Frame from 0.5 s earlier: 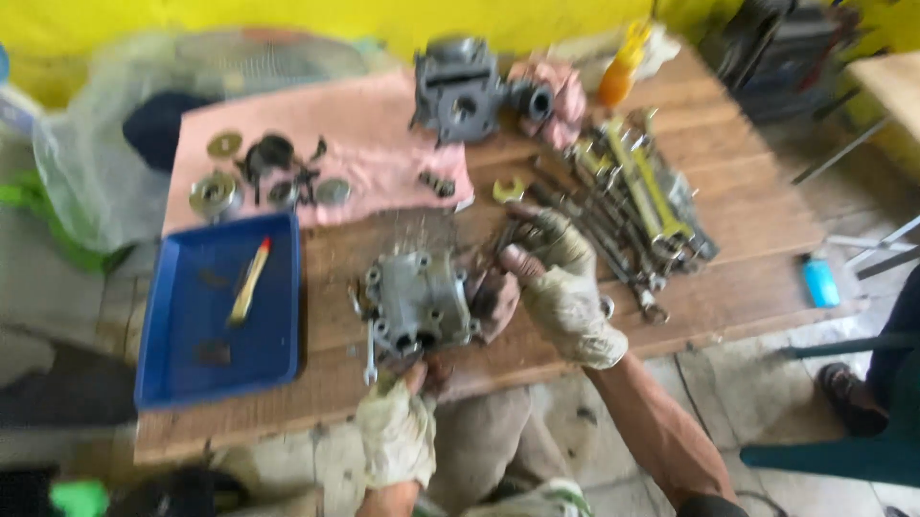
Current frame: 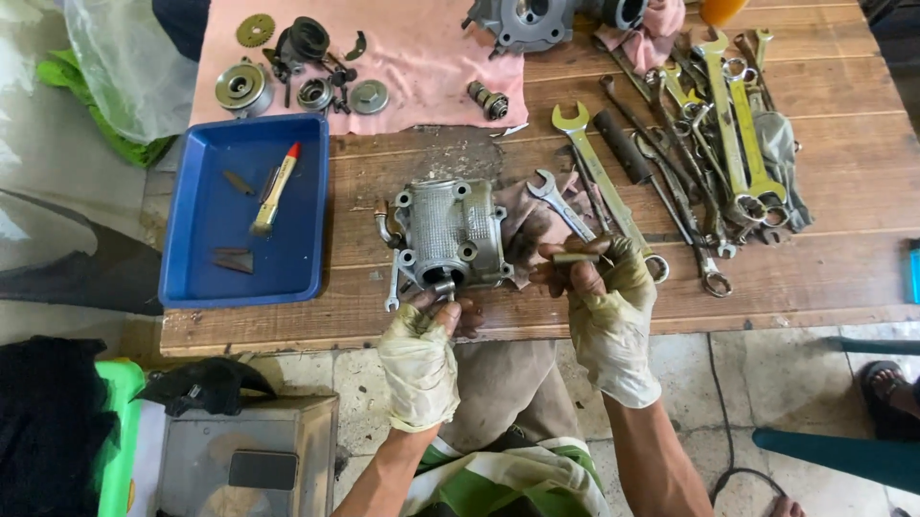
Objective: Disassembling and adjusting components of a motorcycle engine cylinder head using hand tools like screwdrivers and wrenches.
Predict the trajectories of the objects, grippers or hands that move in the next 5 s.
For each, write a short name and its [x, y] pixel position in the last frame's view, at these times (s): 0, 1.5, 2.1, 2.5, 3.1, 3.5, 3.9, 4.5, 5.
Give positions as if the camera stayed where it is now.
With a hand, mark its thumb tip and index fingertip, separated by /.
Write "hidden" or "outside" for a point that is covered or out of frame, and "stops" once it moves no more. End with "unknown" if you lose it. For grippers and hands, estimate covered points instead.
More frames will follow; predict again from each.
short cylindrical metal shaft pin: [576, 258] [543, 318] [544, 323] [521, 313] [474, 304] [469, 298] [500, 303] [512, 312] [521, 304]
left hand: [454, 306]/[442, 295] [439, 308]/[425, 299] [431, 307]/[429, 299] [433, 312]/[436, 303] [443, 325]/[435, 311] [437, 322]/[429, 297] [438, 297]/[428, 288] [437, 277]/[431, 274] [437, 278]/[433, 280]
right hand: [581, 267]/[590, 258] [546, 322]/[555, 310] [548, 327]/[555, 316] [520, 314]/[529, 301] [480, 305]/[484, 295] [474, 303]/[472, 294] [506, 311]/[509, 299] [519, 319]/[524, 309] [525, 314]/[533, 304]

